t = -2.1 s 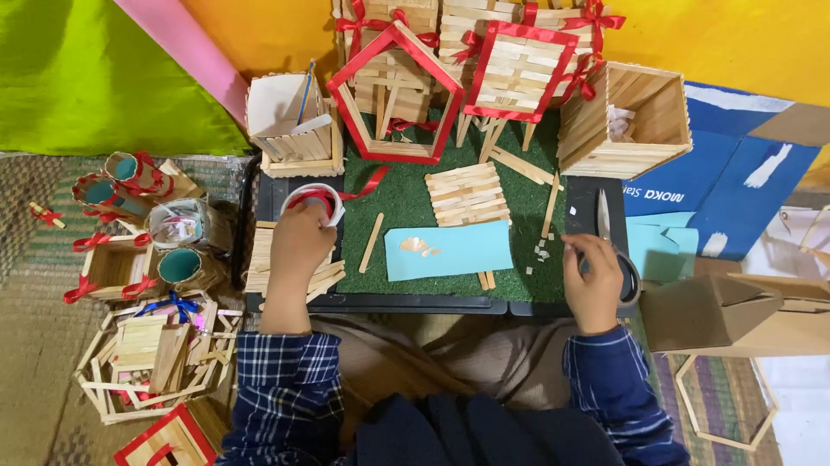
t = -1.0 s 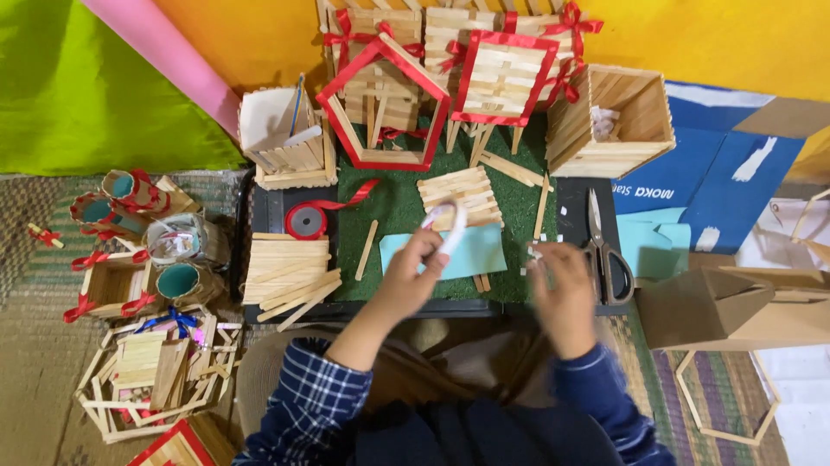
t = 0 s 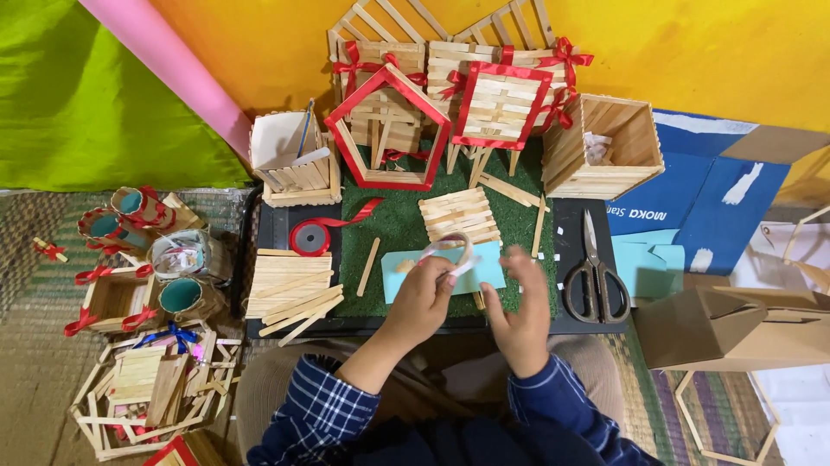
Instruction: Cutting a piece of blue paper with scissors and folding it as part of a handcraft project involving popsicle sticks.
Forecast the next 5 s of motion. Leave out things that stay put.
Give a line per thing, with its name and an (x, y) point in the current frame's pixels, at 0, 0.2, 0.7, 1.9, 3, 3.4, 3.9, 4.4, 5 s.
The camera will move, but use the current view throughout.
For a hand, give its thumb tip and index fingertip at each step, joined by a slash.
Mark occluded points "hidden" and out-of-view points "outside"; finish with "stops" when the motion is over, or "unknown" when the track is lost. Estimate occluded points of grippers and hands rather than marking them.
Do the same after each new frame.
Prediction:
white tape roll: (447, 255) (435, 246) (423, 248) (443, 258) (292, 233) (309, 239) stops
scissors: (593, 265) (593, 265) (588, 268) (494, 306) (509, 295) (494, 301) (477, 308) (556, 266) (543, 262)
small white tape piece: hidden hidden hidden (464, 255) (494, 241) (462, 253) (433, 269) (414, 247) (448, 261)
left hand: (452, 273)/(453, 271) (430, 262)/(433, 260) (418, 252)/(421, 252) (443, 277)/(441, 269) (323, 243)/(318, 237) (357, 236)/(346, 229) (433, 266)/(439, 265) (408, 251)/(413, 245) (429, 270)/(449, 258)
right hand: (484, 280)/(509, 252) (547, 270)/(563, 253) (588, 305)/(610, 300) (499, 356)/(501, 321) (491, 333)/(516, 315) (475, 342)/(513, 316) (478, 347)/(504, 314) (553, 294)/(586, 286) (482, 276)/(481, 258)

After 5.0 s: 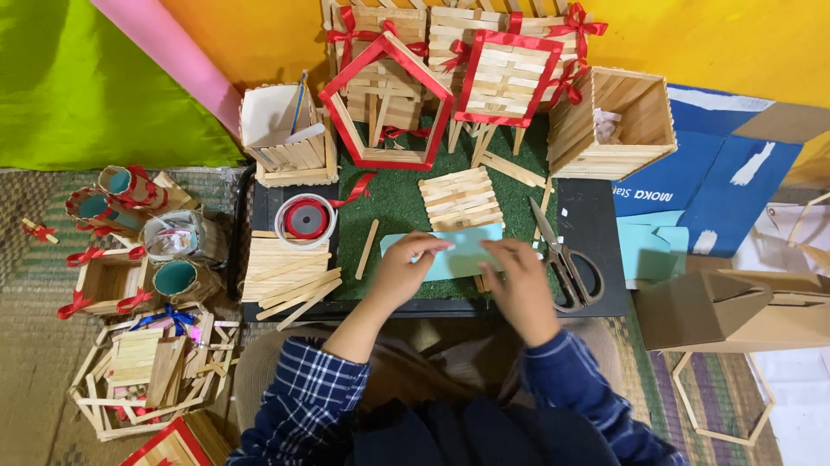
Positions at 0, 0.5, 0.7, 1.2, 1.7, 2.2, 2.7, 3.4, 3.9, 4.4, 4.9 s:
light blue paper strip: (445, 254) (445, 254) (442, 254) (451, 251) (456, 220) (466, 208) (471, 211) (479, 210) (480, 208) (479, 208) (473, 209)
left hand: (430, 255)/(451, 243) (421, 252)/(441, 227) (401, 253)/(408, 222) (406, 254)/(422, 228) (423, 246)/(423, 231) (435, 251)/(434, 229) (438, 255)/(439, 234) (442, 255)/(439, 233) (441, 253)/(441, 231) (443, 257)/(441, 235) (437, 254)/(435, 235)
right hand: (485, 262)/(485, 243) (461, 256)/(459, 256) (488, 246)/(503, 220) (506, 243)/(528, 214) (522, 229)/(536, 215) (453, 253)/(459, 258) (454, 254)/(460, 259) (455, 254)/(460, 256) (455, 252)/(459, 255) (454, 251)/(459, 254) (451, 246)/(474, 251)

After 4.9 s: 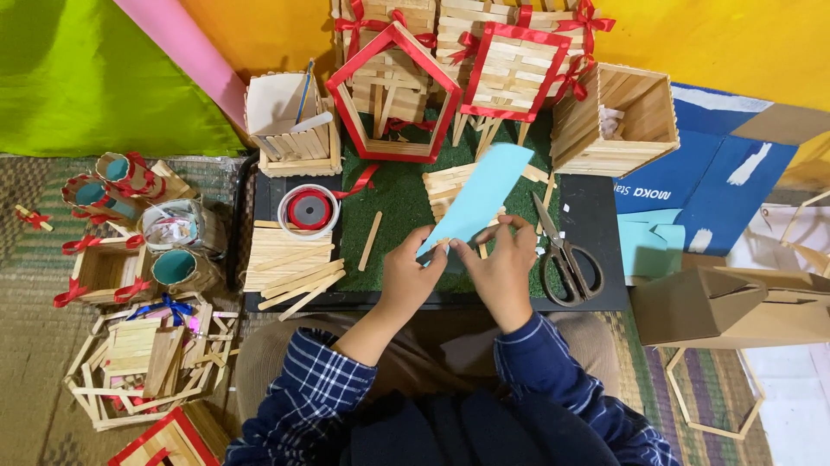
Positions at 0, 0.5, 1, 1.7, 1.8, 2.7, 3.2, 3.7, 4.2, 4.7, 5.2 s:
light blue paper strip: (480, 203) (444, 207) (442, 201) (439, 204) (436, 205) (432, 211) (439, 215) (437, 213) (441, 212) stops
left hand: (441, 248)/(440, 229) (444, 249)/(441, 227) (446, 247)/(443, 226) (437, 245)/(437, 225) (434, 247)/(434, 226) (441, 249)/(436, 232) (439, 247)/(436, 233) (440, 249)/(431, 227) (441, 246)/(424, 221) (440, 247)/(442, 239) (439, 240)/(439, 253)
right hand: (455, 241)/(479, 245) (465, 247)/(496, 217) (470, 248)/(477, 225) (460, 250)/(456, 240) (460, 250)/(455, 242) (457, 249)/(455, 241) (456, 250)/(457, 238) (452, 244)/(455, 244) stops

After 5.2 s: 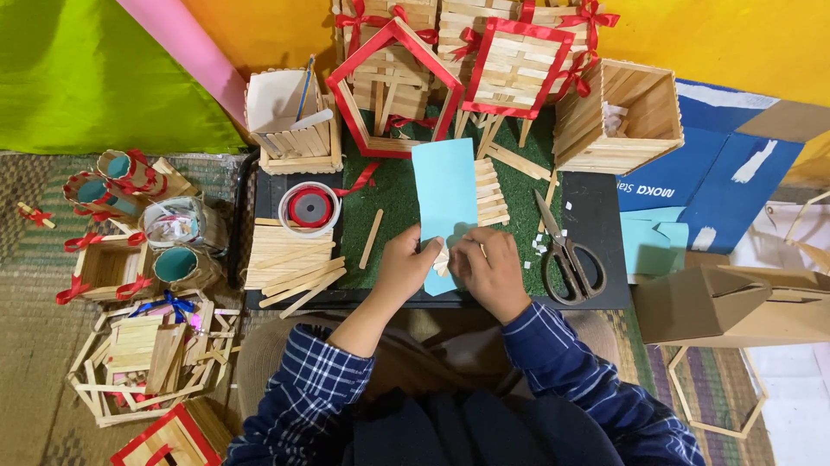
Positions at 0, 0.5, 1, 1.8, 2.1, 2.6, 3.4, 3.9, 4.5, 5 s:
light blue paper strip: (446, 210) (447, 209) (473, 189) (480, 197) (488, 198) (475, 193) (465, 194) stops
left hand: (439, 238)/(439, 251) (436, 236)/(441, 239) (445, 246)/(448, 226) (445, 253)/(448, 226) (448, 250)/(449, 225) (442, 248)/(441, 223) stops
right hand: (457, 246)/(457, 244) (470, 252)/(480, 240) (482, 245)/(483, 237) (468, 249)/(480, 223) (470, 241)/(507, 215) (455, 236)/(463, 239) (451, 229)/(460, 242) (455, 232)/(458, 243) (454, 235)/(459, 245) (455, 241)/(460, 250)

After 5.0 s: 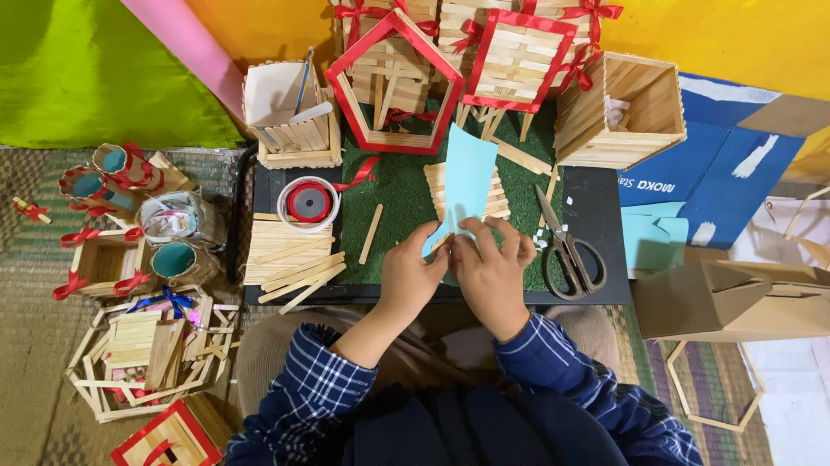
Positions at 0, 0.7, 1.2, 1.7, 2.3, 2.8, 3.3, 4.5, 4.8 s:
light blue paper strip: (464, 194) (473, 195) (471, 194) (450, 190) (405, 191) (405, 198) (398, 202) (415, 215) (415, 215)
small wooden stick chip: hidden hidden hidden hidden (425, 264) hidden hidden (448, 218) (452, 217)
left hand: (445, 250)/(439, 222) (447, 247)/(440, 222) (446, 249)/(436, 222) (427, 232)/(428, 216) (387, 228)/(377, 197) (383, 224)/(373, 206) (387, 230)/(372, 207) (445, 209)/(444, 205) (449, 216)/(448, 214)
right hand: (456, 237)/(461, 246) (460, 239)/(461, 242) (455, 233)/(463, 238) (513, 223)/(509, 227) (435, 260)/(430, 252) (428, 262)/(427, 257) (431, 265)/(431, 262) (456, 218)/(454, 208) (464, 218)/(459, 211)

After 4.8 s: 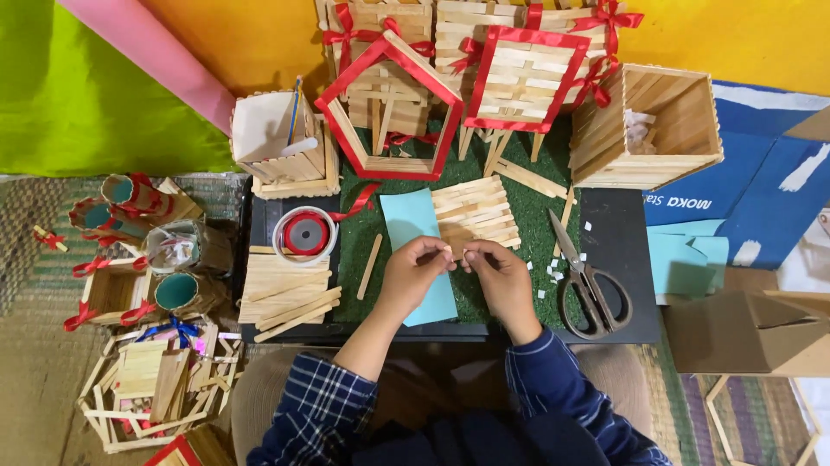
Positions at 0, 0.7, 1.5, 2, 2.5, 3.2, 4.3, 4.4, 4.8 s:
small wooden stick chip: (456, 252) (457, 258) (455, 269) (458, 262) (455, 265) (455, 268) (449, 267) stops
left hand: (451, 254)/(451, 250) (455, 261)/(457, 253) (454, 268)/(458, 251) (455, 267)/(454, 255) (454, 269)/(453, 252) (452, 272)/(455, 259) stops
right hand: (468, 255)/(463, 247) (463, 262)/(463, 252) (463, 260)/(462, 251) (466, 268)/(466, 252) (461, 268)/(459, 256) (459, 273)/(457, 260) (466, 267)/(461, 257) (461, 273)/(458, 260) (450, 281)/(448, 274)

